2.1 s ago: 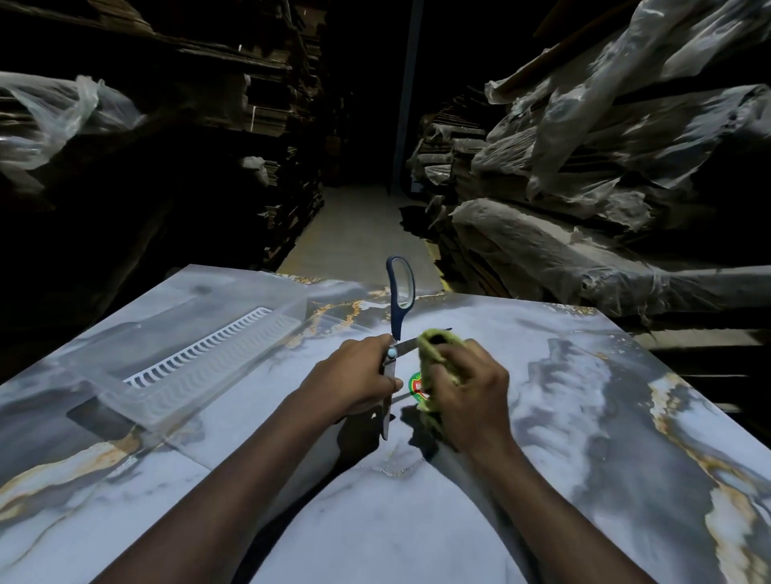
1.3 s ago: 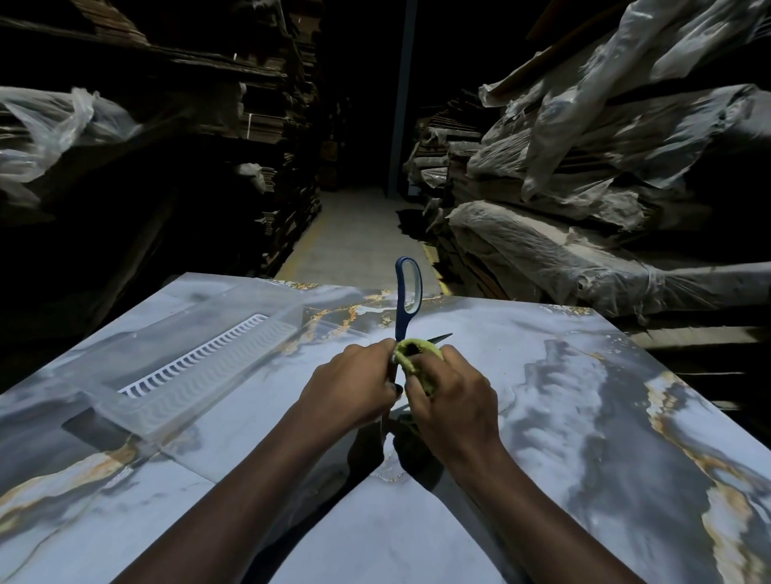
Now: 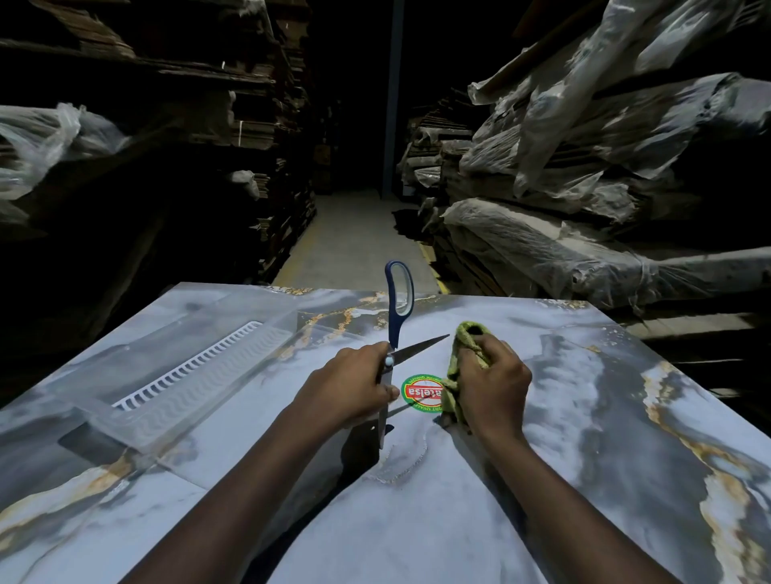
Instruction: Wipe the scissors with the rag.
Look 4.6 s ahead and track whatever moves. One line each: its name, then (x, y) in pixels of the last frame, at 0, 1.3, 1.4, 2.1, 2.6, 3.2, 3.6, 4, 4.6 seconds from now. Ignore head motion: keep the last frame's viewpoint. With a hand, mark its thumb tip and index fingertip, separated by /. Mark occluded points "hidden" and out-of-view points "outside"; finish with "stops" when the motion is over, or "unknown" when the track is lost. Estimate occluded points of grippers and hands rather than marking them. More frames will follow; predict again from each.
green rag: (461, 361) (408, 363) (417, 353) (447, 362) (417, 356) (453, 362) (453, 359) (451, 360) (466, 356)
right hand: (474, 347)/(468, 337) (406, 375)/(406, 366) (418, 363)/(417, 355) (442, 352)/(437, 349) (414, 360)/(413, 353) (455, 345)/(452, 339) (459, 345)/(452, 338) (453, 349)/(446, 342) (475, 340)/(472, 331)

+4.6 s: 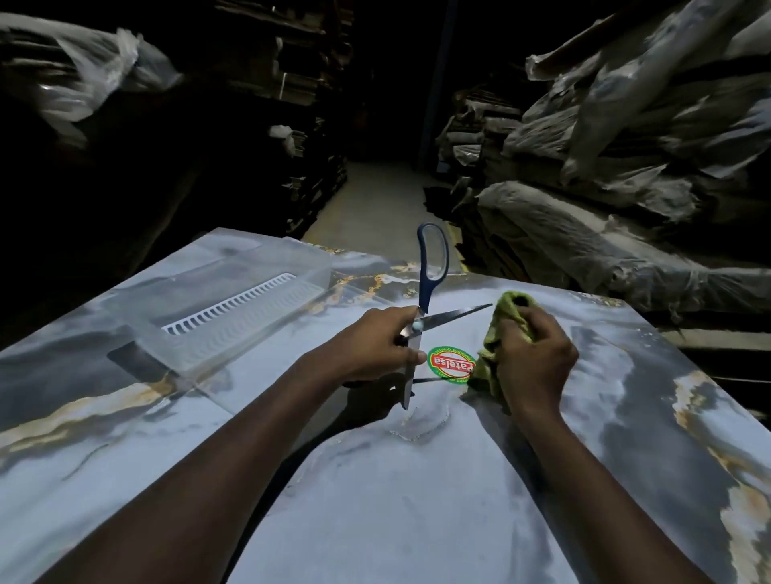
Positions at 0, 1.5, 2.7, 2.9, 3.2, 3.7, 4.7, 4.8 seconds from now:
blue-handled scissors: (418, 324) (426, 317) (423, 350) (426, 350) (428, 351) (427, 349) (432, 354) (432, 354)
green rag: (500, 334) (498, 341) (455, 334) (504, 334) (459, 339) (452, 334) (461, 334) (471, 332)
left hand: (426, 355)/(420, 338) (443, 301)/(426, 288) (411, 349)/(411, 334) (413, 356)/(407, 350) (413, 354)/(412, 357) (408, 353)/(408, 358) (408, 358)/(409, 364) (406, 357)/(411, 365)
right hand: (513, 318)/(510, 309) (507, 320)/(504, 316) (463, 335)/(465, 325) (506, 320)/(507, 313) (461, 341)/(458, 326) (458, 340)/(458, 330) (471, 332)/(472, 329) (472, 333)/(474, 328)

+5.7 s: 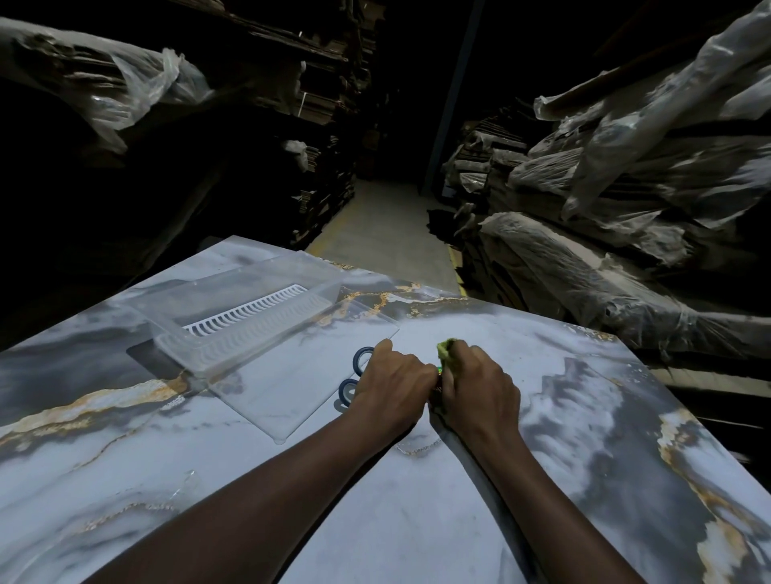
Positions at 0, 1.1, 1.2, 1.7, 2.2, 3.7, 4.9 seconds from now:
blue-handled scissors: (363, 364) (433, 359) (433, 360) (435, 361) (437, 363) (438, 365) (419, 347)
green rag: (445, 355) (483, 373) (476, 374) (464, 363) (455, 366) (461, 365) (491, 371)
left hand: (409, 393)/(414, 399) (411, 391)/(413, 373) (416, 373)/(414, 362) (420, 380)/(411, 376) (426, 371)/(417, 367) (425, 380)/(416, 378) (424, 351)/(402, 348)
right hand: (453, 355)/(455, 353) (494, 344)/(484, 351) (481, 356)/(474, 342) (463, 367)/(463, 360) (456, 372)/(458, 367) (455, 374)/(455, 360) (498, 355)/(494, 348)

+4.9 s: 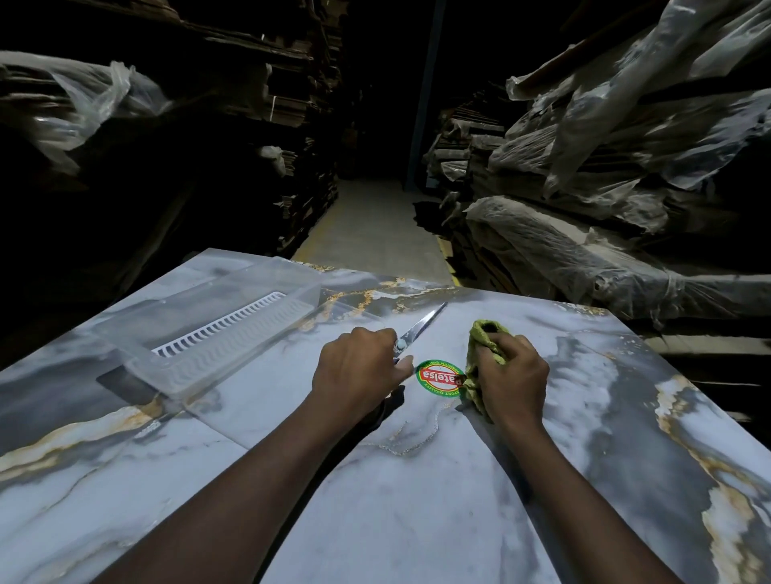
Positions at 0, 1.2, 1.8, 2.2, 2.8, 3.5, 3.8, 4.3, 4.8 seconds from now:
blue-handled scissors: (402, 343) (417, 359) (420, 356) (447, 340) (416, 357) (413, 352) (408, 350) (415, 351) (449, 333)
green rag: (479, 359) (456, 344) (430, 362) (427, 364) (439, 345) (429, 368) (471, 356) (466, 354) (426, 364)
left hand: (408, 347)/(386, 346) (421, 364)/(392, 365) (406, 362)/(397, 363) (405, 363)/(397, 364) (404, 363)/(393, 366) (404, 360)/(389, 361) (405, 356)/(390, 359) (407, 359)/(394, 359) (401, 360)/(391, 358)
right hand: (485, 342)/(481, 336) (460, 348)/(459, 341) (425, 373)/(428, 362) (431, 370)/(428, 359) (444, 355)/(441, 342) (435, 356)/(434, 350) (478, 345)/(474, 337) (458, 353)/(453, 343) (426, 362)/(422, 355)

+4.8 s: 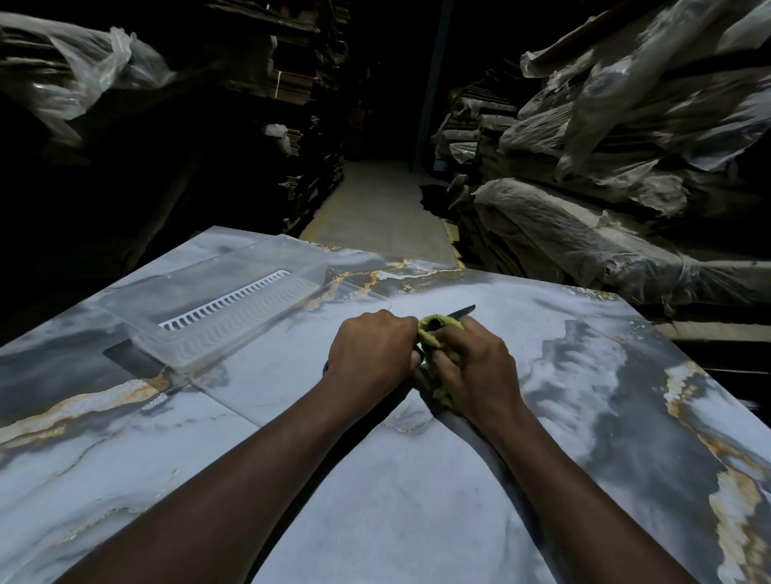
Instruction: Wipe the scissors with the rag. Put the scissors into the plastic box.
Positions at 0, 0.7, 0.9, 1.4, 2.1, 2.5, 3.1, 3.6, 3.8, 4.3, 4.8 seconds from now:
blue-handled scissors: (458, 313) (419, 323) (418, 313) (397, 276) (429, 330) (453, 339) (427, 332) (369, 291) (334, 274) (224, 263) (171, 296)
green rag: (434, 343) (483, 339) (466, 350) (453, 349) (454, 323) (486, 324) (493, 333) (416, 327) (405, 314) stops
left hand: (408, 339)/(398, 337) (418, 326)/(405, 328) (413, 318)/(401, 318) (412, 283)/(423, 303) (419, 345)/(418, 331) (453, 345)/(431, 336) (430, 346)/(406, 328) (383, 311)/(375, 303) (358, 292)/(348, 272) (233, 282)/(220, 270) (319, 274)/(303, 272)
right hand: (433, 341)/(430, 335) (489, 324)/(488, 313) (466, 332)/(460, 319) (464, 329)/(457, 322) (445, 351)/(440, 311) (469, 316)/(476, 307) (476, 340)/(489, 315) (444, 314)/(453, 300) (379, 306)/(380, 302) (302, 311)/(309, 312) (344, 277)/(342, 281)

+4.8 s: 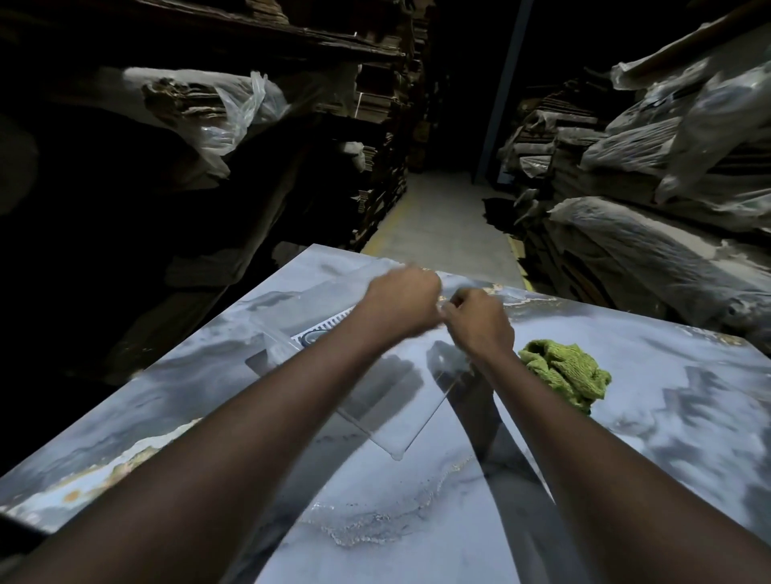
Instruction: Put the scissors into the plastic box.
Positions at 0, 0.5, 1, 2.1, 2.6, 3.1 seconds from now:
clear plastic box: (323, 323) (323, 323) (348, 321) (338, 321) (333, 319) (317, 275)
clear plastic lid: (399, 388) (418, 384) (352, 296) (344, 298) (339, 298) (320, 259)
left hand: (439, 305)/(423, 302) (462, 351)/(442, 336) (326, 264)/(319, 280) (318, 268)/(313, 271) (310, 272)/(313, 271) (302, 242)/(293, 235)
right hand: (454, 306)/(450, 309) (485, 282)/(480, 283) (425, 300)/(432, 307) (373, 298)/(411, 293) (375, 284)/(390, 273) (335, 247)/(347, 238)

